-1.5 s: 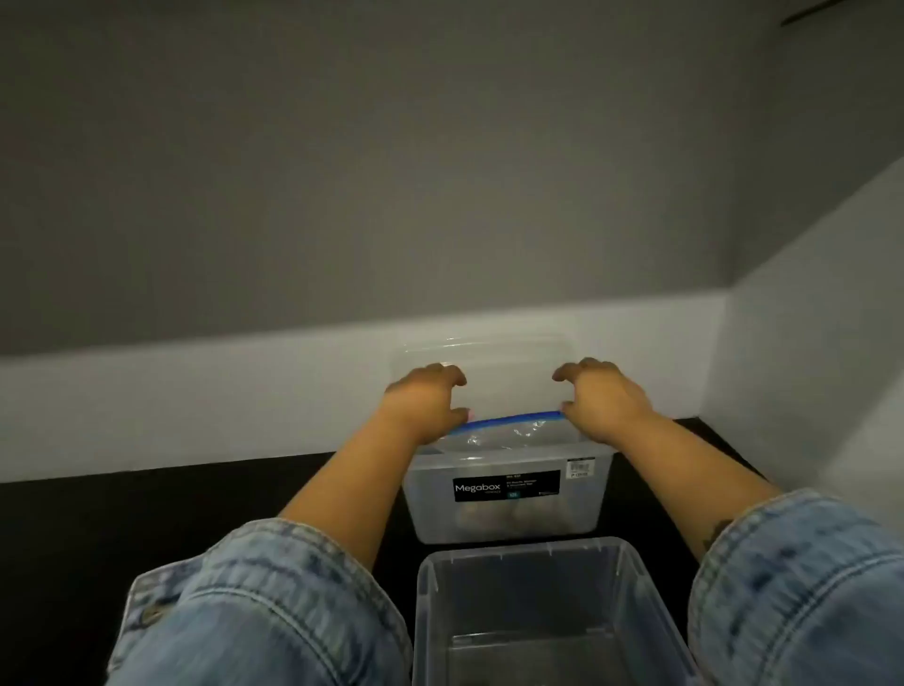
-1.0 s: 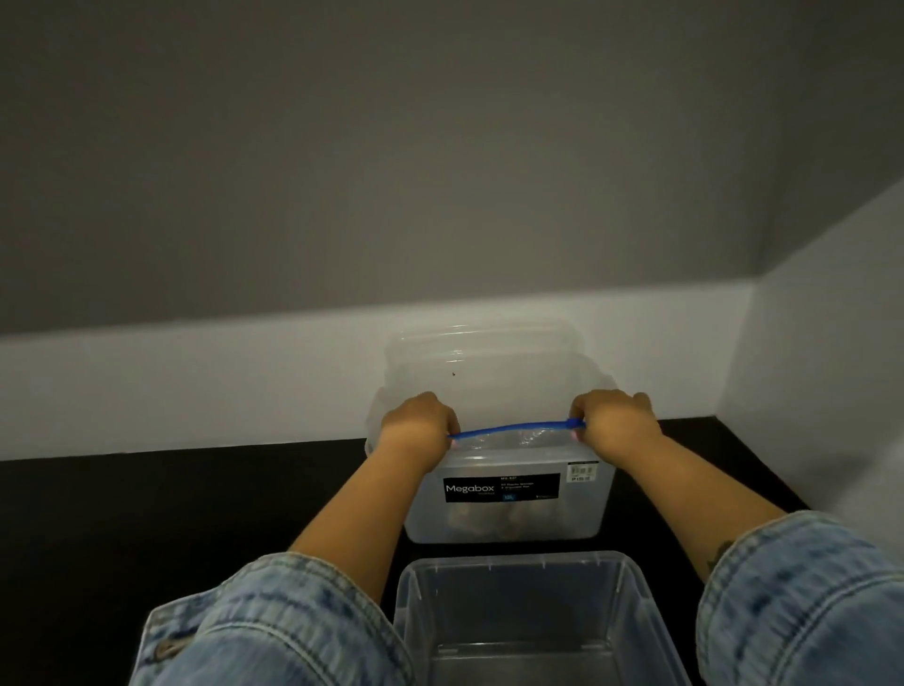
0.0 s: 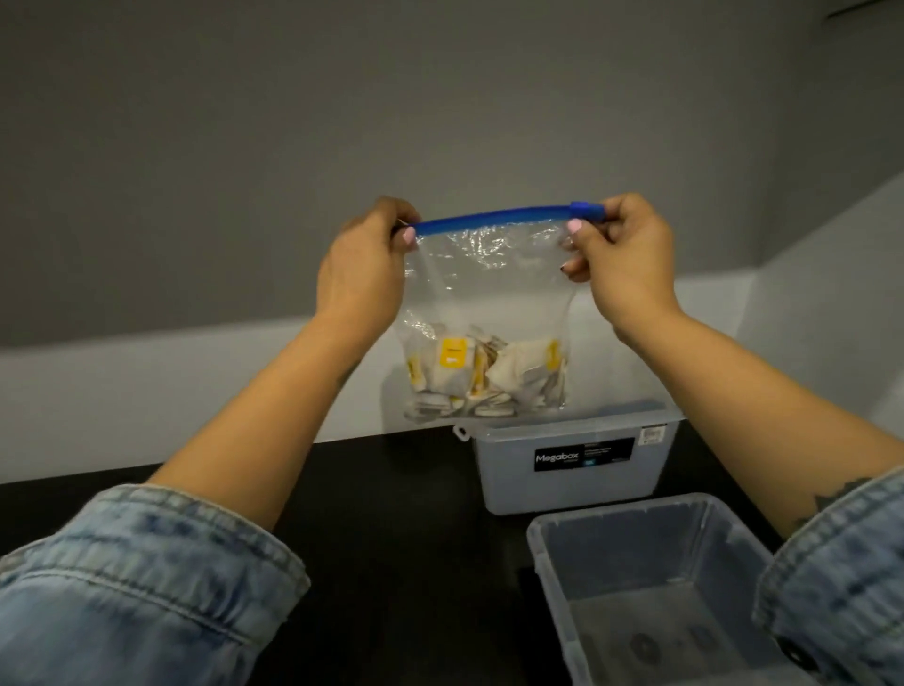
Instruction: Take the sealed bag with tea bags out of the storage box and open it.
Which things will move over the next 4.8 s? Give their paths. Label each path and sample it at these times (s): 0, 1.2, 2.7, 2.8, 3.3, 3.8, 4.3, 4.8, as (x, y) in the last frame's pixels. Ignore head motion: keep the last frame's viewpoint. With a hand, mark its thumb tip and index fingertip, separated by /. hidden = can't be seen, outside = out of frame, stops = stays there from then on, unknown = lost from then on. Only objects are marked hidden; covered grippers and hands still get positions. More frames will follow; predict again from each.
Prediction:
clear zip bag with blue seal: (487, 318) (358, 569) (363, 552) (357, 556) (350, 584) (373, 618) (362, 570) (366, 602)
left hand: (404, 222)/(412, 217) (443, 473)/(442, 465) (349, 485)/(362, 479) (344, 487)/(355, 488) (367, 508)/(372, 471) (363, 490)/(383, 514) (334, 477)/(359, 466) (335, 516)/(355, 523)
right hand: (576, 220)/(587, 216) (441, 482)/(435, 483) (439, 469)/(465, 462) (422, 471)/(457, 477) (396, 494)/(389, 490) (413, 495)/(399, 513) (401, 526)/(404, 539) (407, 540)/(389, 536)

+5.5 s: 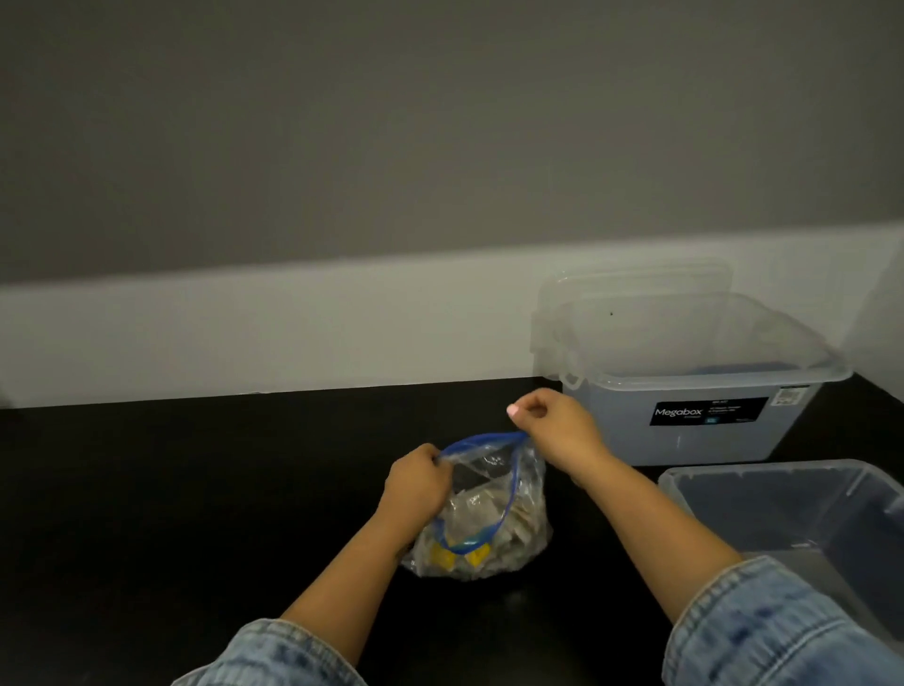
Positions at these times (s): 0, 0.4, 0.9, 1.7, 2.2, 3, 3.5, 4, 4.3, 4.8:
clear zip bag with blue seal: (483, 512) (489, 526) (497, 542) (501, 575) (502, 579) (506, 555) (507, 556) (507, 540) (499, 524) (502, 542)
left hand: (447, 455)/(447, 464) (493, 473)/(456, 449) (480, 444)/(500, 462) (470, 491)/(487, 493) (478, 501)/(469, 456) (485, 495)/(480, 467) (471, 461)/(471, 486) (446, 481)/(468, 483) (441, 492)/(452, 482) (441, 511)/(452, 504)
right hand: (504, 406)/(512, 411) (510, 453)/(513, 442) (524, 449)/(512, 465) (543, 504)/(524, 504) (515, 495)/(508, 468) (531, 485)/(521, 465) (536, 479)/(527, 484) (536, 493)/(545, 496) (543, 497)/(539, 494) (547, 520)/(549, 511)

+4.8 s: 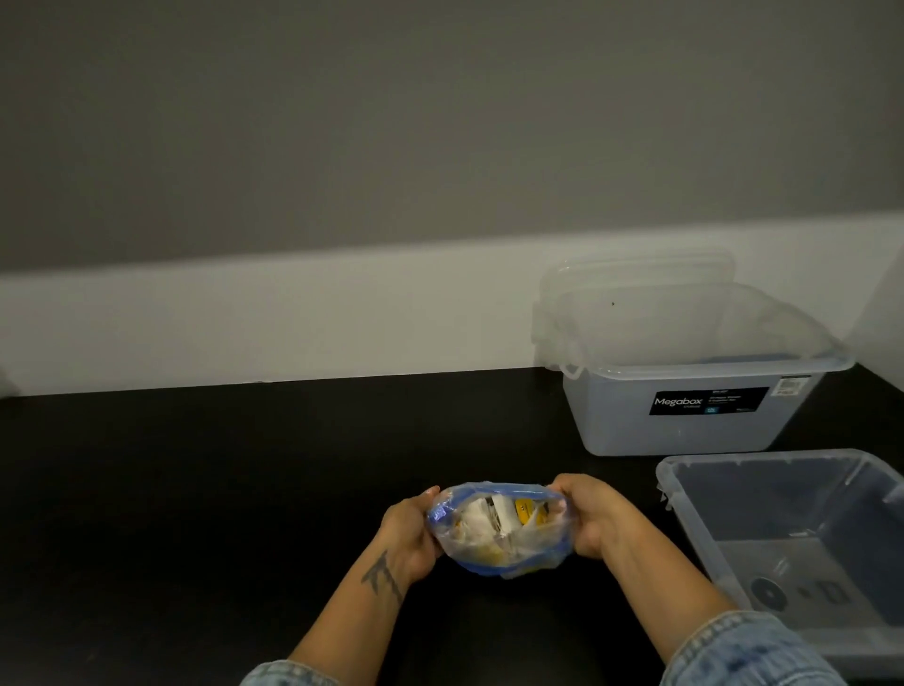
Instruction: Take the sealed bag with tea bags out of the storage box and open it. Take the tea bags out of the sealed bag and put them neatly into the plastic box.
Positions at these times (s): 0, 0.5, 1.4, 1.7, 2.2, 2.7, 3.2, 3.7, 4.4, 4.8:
clear zip bag with blue seal: (500, 529) (498, 551) (512, 554) (527, 550) (526, 557) (529, 554) (532, 531) stops
tea bag with yellow tag: hidden hidden hidden hidden hidden hidden hidden hidden (534, 495) (537, 473)
left hand: (439, 498)/(451, 491) (520, 512)/(518, 482) (497, 474)/(498, 475) (492, 477)/(496, 495) (470, 490)/(486, 504) (492, 538)/(510, 506) (493, 555)/(502, 479) (502, 530)/(513, 477) (508, 508)/(520, 478) (550, 496)/(536, 465)
right hand: (545, 507)/(547, 498) (518, 476)/(518, 473) (519, 495)/(527, 501) (550, 487)/(556, 494) (548, 475)/(547, 488) (548, 531)/(549, 506) (562, 543)/(555, 477) (526, 500)/(547, 481) (539, 487)/(550, 488) (529, 442)/(536, 462)

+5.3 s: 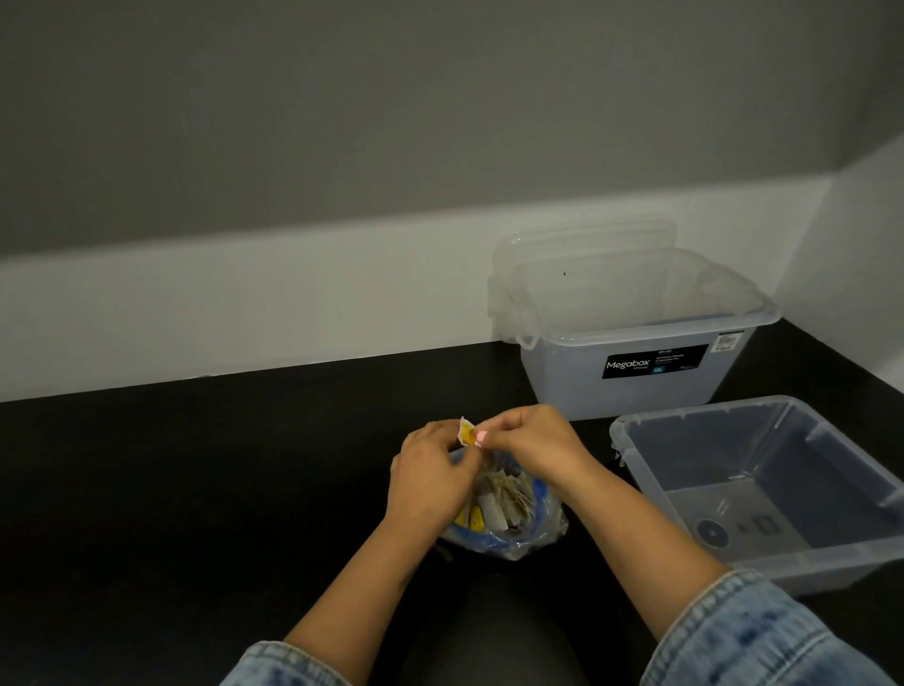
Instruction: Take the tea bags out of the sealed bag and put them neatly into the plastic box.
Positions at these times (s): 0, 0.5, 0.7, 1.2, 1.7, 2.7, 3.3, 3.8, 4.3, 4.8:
tea bag with yellow tag: (469, 436) (443, 438) (438, 439) (443, 432) (479, 435) (619, 400) (634, 415) (631, 412) (672, 413) (674, 470)
tea bag with yellow tag: hidden hidden hidden (497, 450) (517, 447) (697, 452) (654, 482) (648, 477) (664, 471) (664, 471)
left hand: (481, 436)/(477, 425) (440, 435)/(436, 419) (435, 436)/(432, 419) (441, 425)/(442, 434) (501, 440)/(494, 433) (617, 400)/(606, 395) (631, 415)/(621, 405) (629, 413)/(615, 398) (664, 409)/(644, 392) (647, 434)/(644, 395)
right hand: (473, 440)/(467, 438) (452, 478)/(476, 471) (458, 477)/(471, 474) (489, 432)/(477, 427) (491, 425)/(498, 402) (689, 432)/(679, 434) (651, 456)/(631, 450) (699, 513)/(674, 486) (663, 387)/(656, 377) (666, 442)/(658, 442)

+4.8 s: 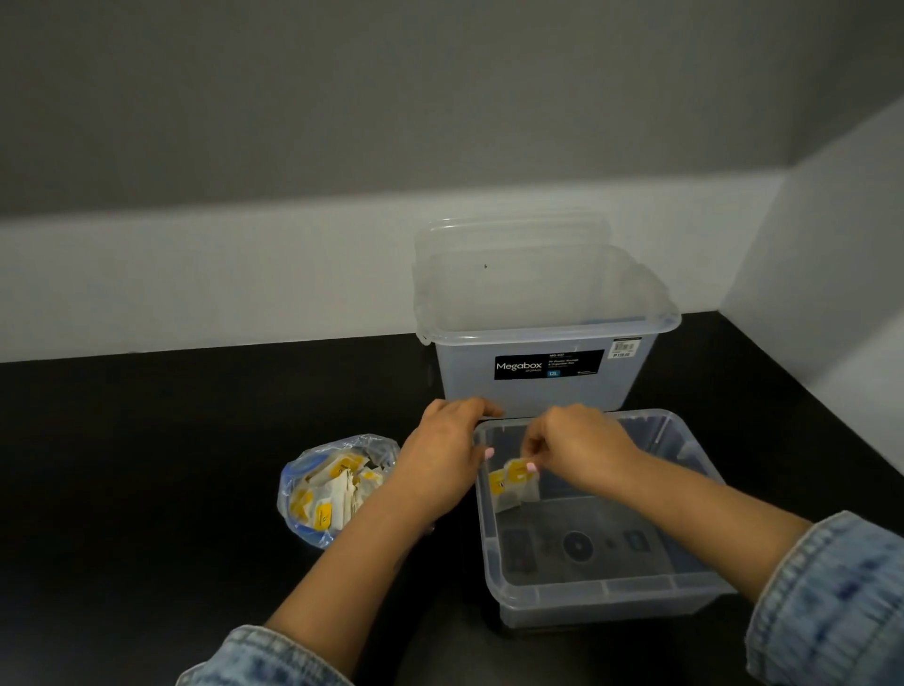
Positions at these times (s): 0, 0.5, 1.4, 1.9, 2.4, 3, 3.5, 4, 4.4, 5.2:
tea bag with yellow tag: (521, 481) (508, 495) (506, 488) stops
tea bag with yellow tag: hidden hidden hidden hidden (351, 494) (334, 427) (361, 427) (369, 429) (467, 395) (511, 509)
tea bag with yellow tag: hidden hidden hidden hidden hidden hidden hidden hidden (332, 463) (373, 440)
left hand: (496, 443)/(503, 402) (490, 451)/(497, 412) (372, 440)/(391, 428) (331, 516)/(353, 480) (338, 497)/(339, 480) (326, 425)/(316, 425) (330, 489)/(341, 468) (332, 489)/(340, 471) (336, 445)/(344, 440) (374, 418)/(377, 420)
right hand: (522, 451)/(519, 450) (517, 472)/(512, 474) (506, 444)/(515, 438) (407, 409)/(420, 413) (364, 454)/(366, 462) (325, 444)/(338, 448) (372, 410)/(362, 408) (376, 410)/(373, 413) (473, 371)/(475, 374) (513, 477)/(509, 487)

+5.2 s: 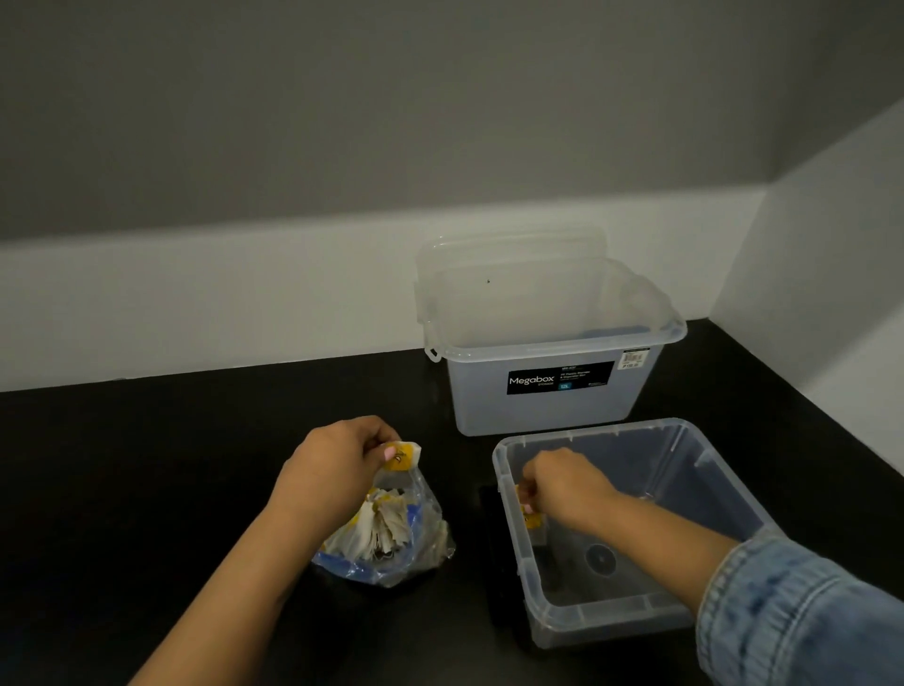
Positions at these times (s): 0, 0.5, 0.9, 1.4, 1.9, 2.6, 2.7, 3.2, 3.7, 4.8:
tea bag with yellow tag: (534, 526) (536, 530) (531, 532) (528, 514) (529, 508) (529, 508) (529, 508) hidden hidden hidden
tea bag with yellow tag: (398, 464) (439, 458) (465, 454) (476, 449) (507, 445) (547, 532) (540, 534) (529, 519) (533, 518) hidden
left hand: (398, 442)/(402, 443) (435, 439)/(443, 437) (461, 435)/(468, 431) (473, 430)/(478, 427) (506, 429)/(510, 422) (527, 457)/(534, 441) (522, 475)/(528, 450) (514, 486)/(521, 456) (492, 469)/(502, 449) (383, 531)/(363, 510)
right hand: (534, 494)/(531, 504) (542, 489)/(534, 486) (554, 559)/(540, 551) (550, 554)/(521, 538) (553, 538)/(540, 511) (547, 535)/(554, 525) (540, 538)/(549, 533) (539, 512)/(549, 501) (534, 517)/(556, 497) (405, 488)/(422, 490)

